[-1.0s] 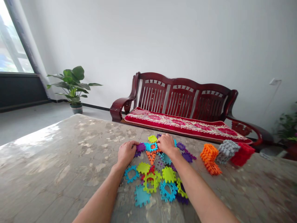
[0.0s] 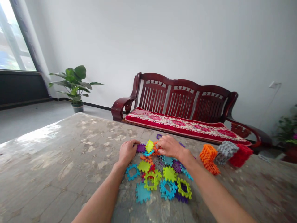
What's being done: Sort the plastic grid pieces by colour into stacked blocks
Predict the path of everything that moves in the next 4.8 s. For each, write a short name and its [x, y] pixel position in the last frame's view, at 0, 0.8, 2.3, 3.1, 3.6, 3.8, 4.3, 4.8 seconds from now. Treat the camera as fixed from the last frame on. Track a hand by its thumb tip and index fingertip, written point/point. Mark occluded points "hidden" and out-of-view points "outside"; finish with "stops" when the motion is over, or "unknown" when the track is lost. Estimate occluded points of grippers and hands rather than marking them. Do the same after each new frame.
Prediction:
orange square frame piece: [157, 150] [183, 159] [210, 148] stops
right hand: [161, 149]/[160, 149] [185, 164]/[187, 157] [209, 169]/[221, 161] [209, 170]/[220, 163] [210, 170]/[220, 162] [209, 170]/[219, 162] [208, 168]/[210, 159] [181, 165]/[178, 157]

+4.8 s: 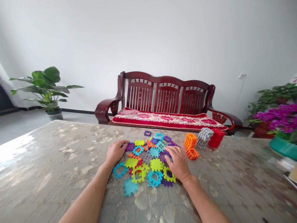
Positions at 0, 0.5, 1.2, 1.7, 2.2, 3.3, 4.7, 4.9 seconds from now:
orange triangular grid piece: [145, 148] [145, 148] [144, 148] [186, 145] [193, 150] [193, 153] stops
orange triangular grid piece: [151, 144] [151, 144] [151, 144] [151, 144] [151, 144] [151, 144] [177, 145] [191, 146]
right hand: [167, 155]/[164, 149] [151, 151]/[149, 147] [148, 149]/[145, 149] [191, 148]/[190, 142] [201, 153]/[200, 146] [195, 152]/[192, 148] [184, 148]/[181, 145] [199, 149]/[195, 146]

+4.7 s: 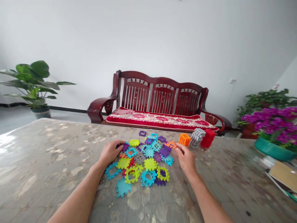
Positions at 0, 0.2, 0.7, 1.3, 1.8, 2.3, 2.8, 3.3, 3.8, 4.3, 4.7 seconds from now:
orange triangular grid piece: [171, 145] [185, 146] [186, 148] [186, 150] stops
right hand: [178, 148]/[175, 145] [192, 149]/[189, 146] [195, 150]/[193, 147] [194, 153]/[192, 151] [195, 154]/[192, 152] [195, 154]/[192, 151] [194, 154]/[192, 148] [179, 153]/[176, 150] [135, 157]/[127, 156] [132, 154]/[129, 155] [129, 156]/[128, 156]

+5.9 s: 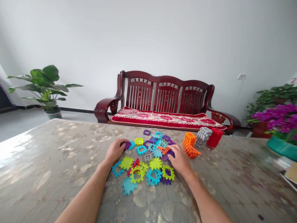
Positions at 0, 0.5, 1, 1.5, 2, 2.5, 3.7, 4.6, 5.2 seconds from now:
orange triangular grid piece: [163, 150] [165, 148] [192, 144] [191, 149] [191, 150] [191, 150] [182, 142] stops
stack of orange triangular pieces: [192, 154] [192, 154] [192, 154] [192, 154] [192, 154] [191, 153] [182, 145] stops
right hand: [170, 154]/[167, 147] [169, 152]/[167, 151] [200, 147]/[199, 145] [199, 152]/[197, 150] [197, 158]/[201, 147] [193, 157]/[197, 148] [182, 150]/[187, 148] [188, 149]/[184, 144] [187, 149]/[183, 144]

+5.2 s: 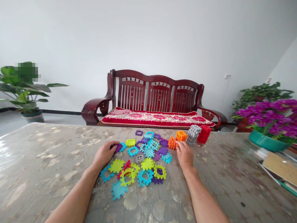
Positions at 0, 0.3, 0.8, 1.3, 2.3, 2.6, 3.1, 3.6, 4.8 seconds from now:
orange triangular grid piece: [173, 141] [173, 141] [179, 138] [176, 141] [162, 155] stops
right hand: [179, 147]/[175, 142] [179, 146]/[176, 142] [183, 142]/[183, 139] [180, 142]/[181, 144] [180, 149]/[176, 143] [179, 146]/[177, 143] [181, 142]/[181, 141] [180, 144]/[180, 144] [178, 145]/[178, 146]

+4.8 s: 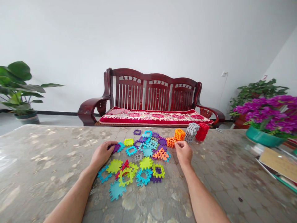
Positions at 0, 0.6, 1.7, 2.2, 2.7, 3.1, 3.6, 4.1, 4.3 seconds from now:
orange triangular grid piece: [161, 154] [161, 154] [160, 154] [163, 146] [172, 140] stops
right hand: [176, 143]/[177, 144] [175, 143]/[176, 143] [163, 159]/[162, 153] [168, 148]/[168, 148] [177, 142]/[177, 142] [176, 142]/[175, 142] [176, 142]/[175, 142] [167, 148]/[166, 147] [164, 154]/[163, 149]

